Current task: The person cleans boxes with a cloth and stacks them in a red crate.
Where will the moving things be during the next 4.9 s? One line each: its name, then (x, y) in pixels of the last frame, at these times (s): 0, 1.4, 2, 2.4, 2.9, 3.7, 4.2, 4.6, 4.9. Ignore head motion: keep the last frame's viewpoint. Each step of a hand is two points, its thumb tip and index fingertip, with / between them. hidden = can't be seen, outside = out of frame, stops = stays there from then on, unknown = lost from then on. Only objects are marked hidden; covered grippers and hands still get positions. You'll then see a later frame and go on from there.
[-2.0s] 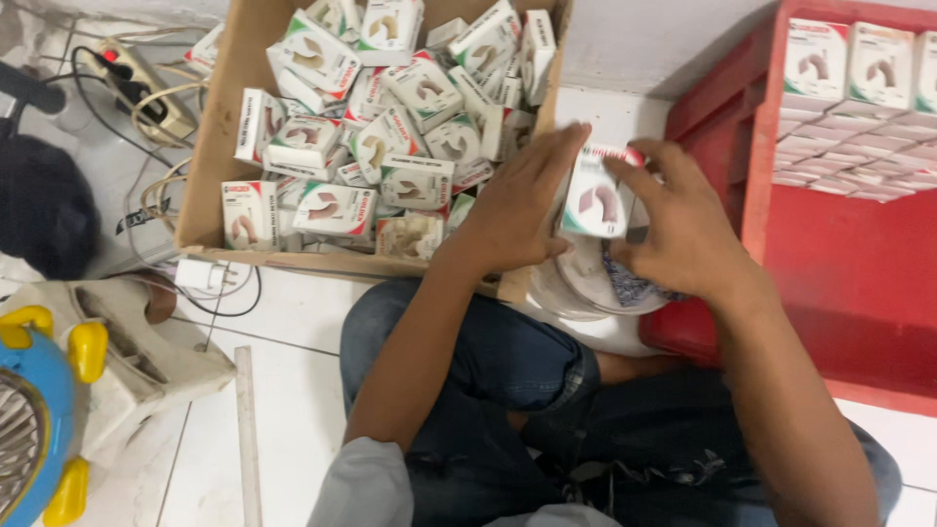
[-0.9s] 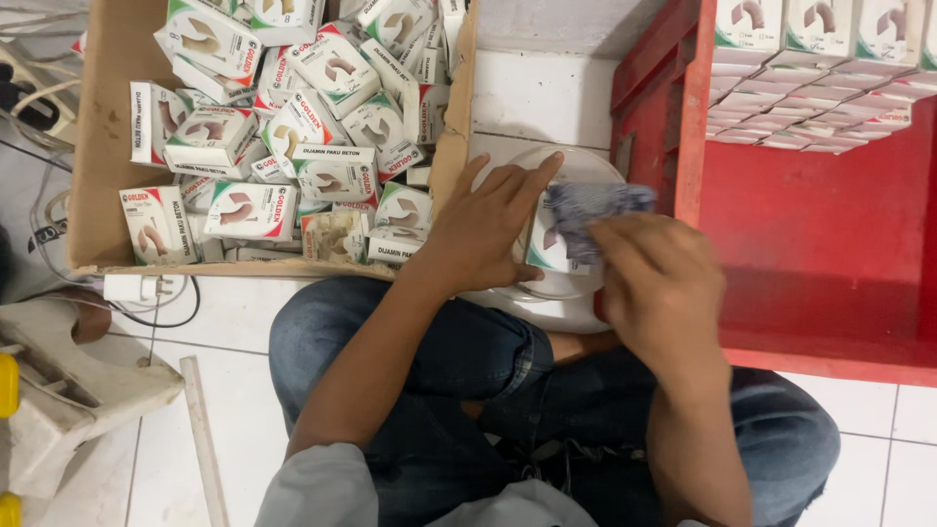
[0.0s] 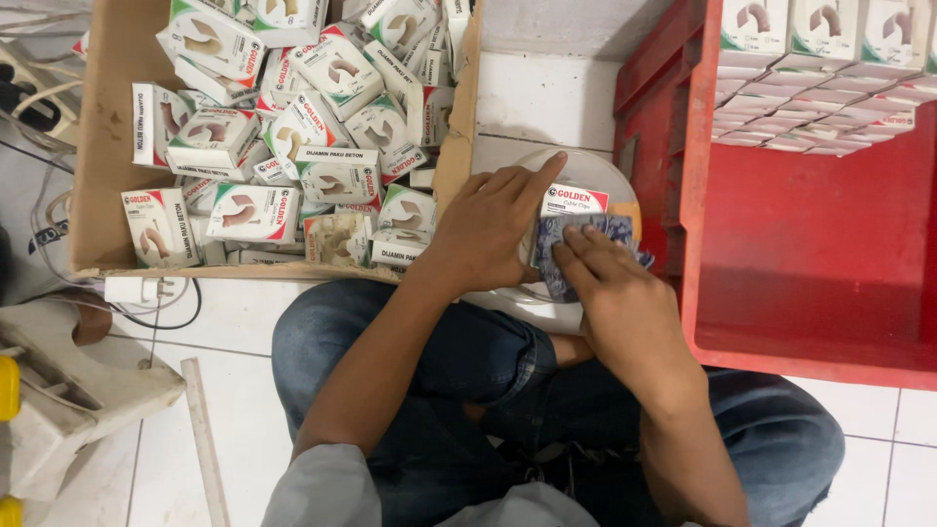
blue patterned cloth: (581, 249) (584, 229) (577, 265) (591, 259) (582, 265) (597, 258) (630, 217) (593, 211) (572, 246)
left hand: (538, 279)/(561, 157) (544, 278)/(562, 160) (540, 274)/(557, 153) (542, 280)/(556, 146) (542, 271)/(556, 144) (567, 267)/(570, 128) (561, 293)/(583, 146) (548, 283)/(575, 147) (550, 269)/(570, 145)
right hand: (590, 279)/(559, 246) (583, 257)/(550, 229) (581, 284)/(539, 260) (597, 285)/(557, 248) (584, 284)/(550, 258) (640, 291)/(579, 247) (661, 264)/(617, 207) (587, 242)/(558, 204) (580, 267)/(542, 246)

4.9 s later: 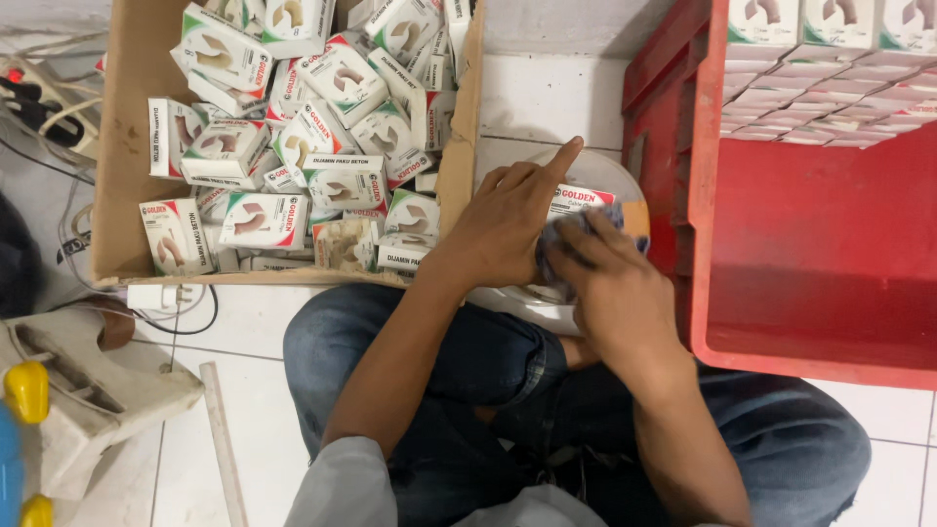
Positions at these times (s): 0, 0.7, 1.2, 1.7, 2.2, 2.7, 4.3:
blue patterned cloth: (578, 246) (588, 233) (598, 199) (600, 232) (571, 227) stops
small white cable clip box: (577, 225) (582, 226) (577, 228) (577, 205) outside outside outside
left hand: (555, 269)/(572, 143) (553, 278)/(574, 143) (547, 275)/(565, 136) (555, 268)/(525, 124) (883, 213)/outside outside outside
right hand: (585, 267)/(547, 246) (590, 261)/(555, 236) (617, 236)/(586, 191) (607, 271)/(595, 195) outside outside unknown

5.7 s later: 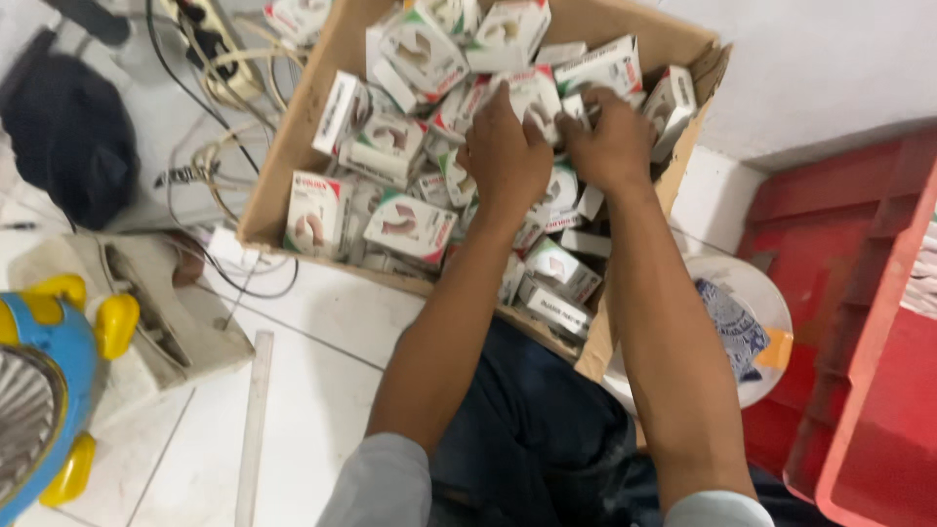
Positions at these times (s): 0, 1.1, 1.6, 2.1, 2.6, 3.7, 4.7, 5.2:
blue patterned cloth: (729, 328) (729, 328) (773, 392) (759, 373) (756, 357) (745, 384) (759, 359) (762, 345)
small white cable clip box: (531, 102) (742, 324) (753, 316) (744, 334) (742, 339) (753, 345) (756, 348) (743, 343)
left hand: (529, 122)/(504, 88) (707, 374)/(757, 272) (746, 369)/(777, 261) (705, 383)/(780, 291) (704, 374)/(778, 283) (715, 383)/(769, 279) (715, 385)/(777, 280) (712, 384)/(778, 281)
right hand: (561, 120)/(579, 111) (769, 361)/(807, 324) (816, 427)/(825, 392) (781, 407)/(766, 364) (771, 382)/(749, 345) (763, 407)/(740, 369) (774, 386)/(753, 349) (779, 371)/(759, 335)

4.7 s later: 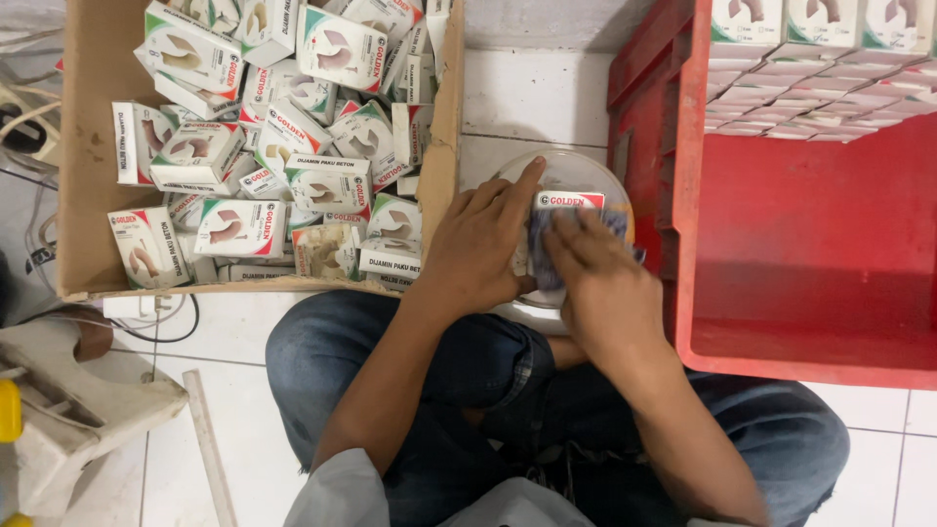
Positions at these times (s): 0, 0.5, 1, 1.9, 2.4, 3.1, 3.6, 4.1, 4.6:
blue patterned cloth: (577, 244) (575, 229) (576, 230) (578, 239) (578, 239) (580, 262) (572, 221) (586, 228) (588, 250)
small white cable clip box: (567, 234) (554, 234) (557, 234) (565, 235) (566, 235) (565, 235) (540, 234) (551, 245) (560, 244)
left hand: (535, 284)/(537, 161) (533, 284)/(536, 161) (536, 285)/(537, 162) (536, 283)/(539, 164) (535, 282)/(538, 163) (531, 280)/(537, 162) (570, 292)/(552, 161) (575, 288)/(562, 175) (559, 299)/(562, 176)
right hand: (570, 266)/(544, 237) (571, 249)/(545, 221) (570, 253)/(549, 217) (572, 265)/(549, 229) (571, 261)/(549, 234) (572, 274)/(548, 248) (596, 251)/(566, 201) (591, 261)/(556, 221) (635, 295)/(583, 237)

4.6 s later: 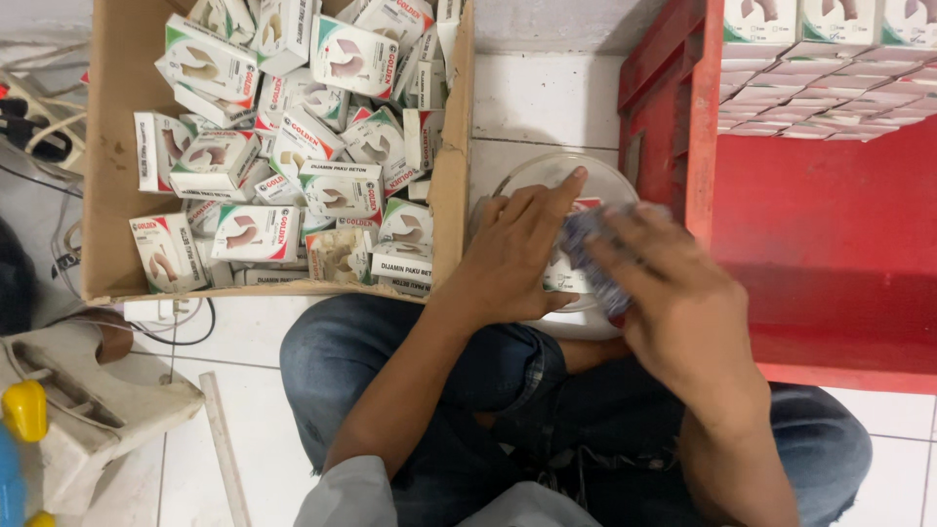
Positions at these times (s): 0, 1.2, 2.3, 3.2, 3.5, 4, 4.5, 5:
blue patterned cloth: (600, 252) (580, 283) (591, 227) (591, 231) (617, 283) (583, 267) (588, 251) (588, 251)
small white cable clip box: (572, 246) (578, 240) (567, 239) (572, 241) (577, 238) (560, 222) outside outside
left hand: (571, 301)/(573, 178) (549, 280)/(549, 168) (551, 286)/(547, 166) (554, 293)/(551, 163) (559, 280)/(546, 166) (548, 262)/(499, 165) (859, 287)/outside (896, 169)/(928, 152)
right hand: (649, 297)/(595, 239) (586, 299)/(550, 280) (583, 248)/(554, 226) (598, 256)/(566, 227) (643, 309)/(598, 280) (604, 301)/(596, 232) (936, 280)/outside outside

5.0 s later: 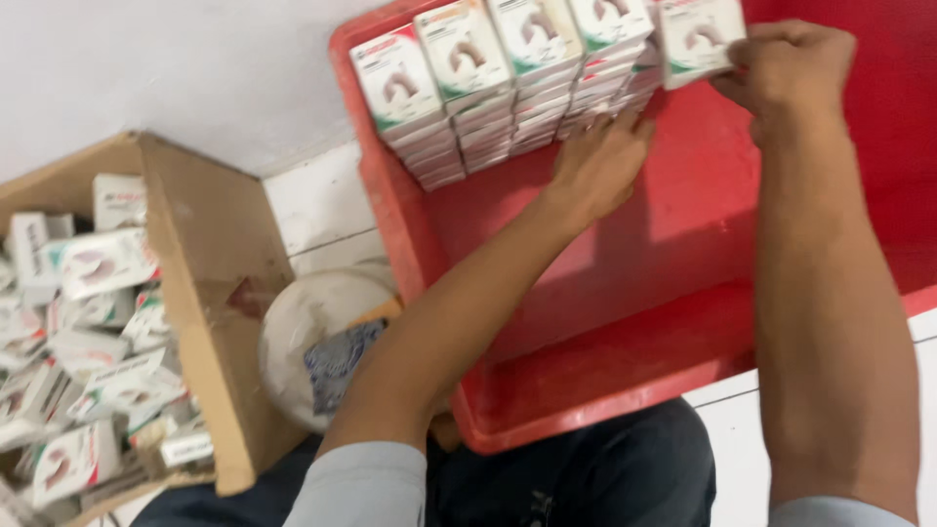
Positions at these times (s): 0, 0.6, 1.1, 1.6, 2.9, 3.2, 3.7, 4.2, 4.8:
blue patterned cloth: (344, 366) (344, 366) (344, 366) (344, 366) (344, 366) (344, 366) (344, 366) (357, 389) (317, 356)
small white cable clip box: (700, 35) (675, 26) (686, 35) (651, 43) hidden hidden hidden hidden hidden
small white cable clip box: (105, 262) (105, 262) (105, 262) (105, 262) (96, 248) (51, 262) (256, 296) (314, 319) (338, 347)
left hand: (620, 159)/(637, 135) (602, 192)/(640, 130) (606, 205)/(636, 134) (610, 229)/(626, 167) (49, 315)/outside outside (247, 375)/(85, 325) (289, 402)/(235, 304) (323, 420)/(251, 313)
right hand: (729, 54)/(735, 40) (684, 60)/(721, 48) (704, 27)/(672, 22) unknown

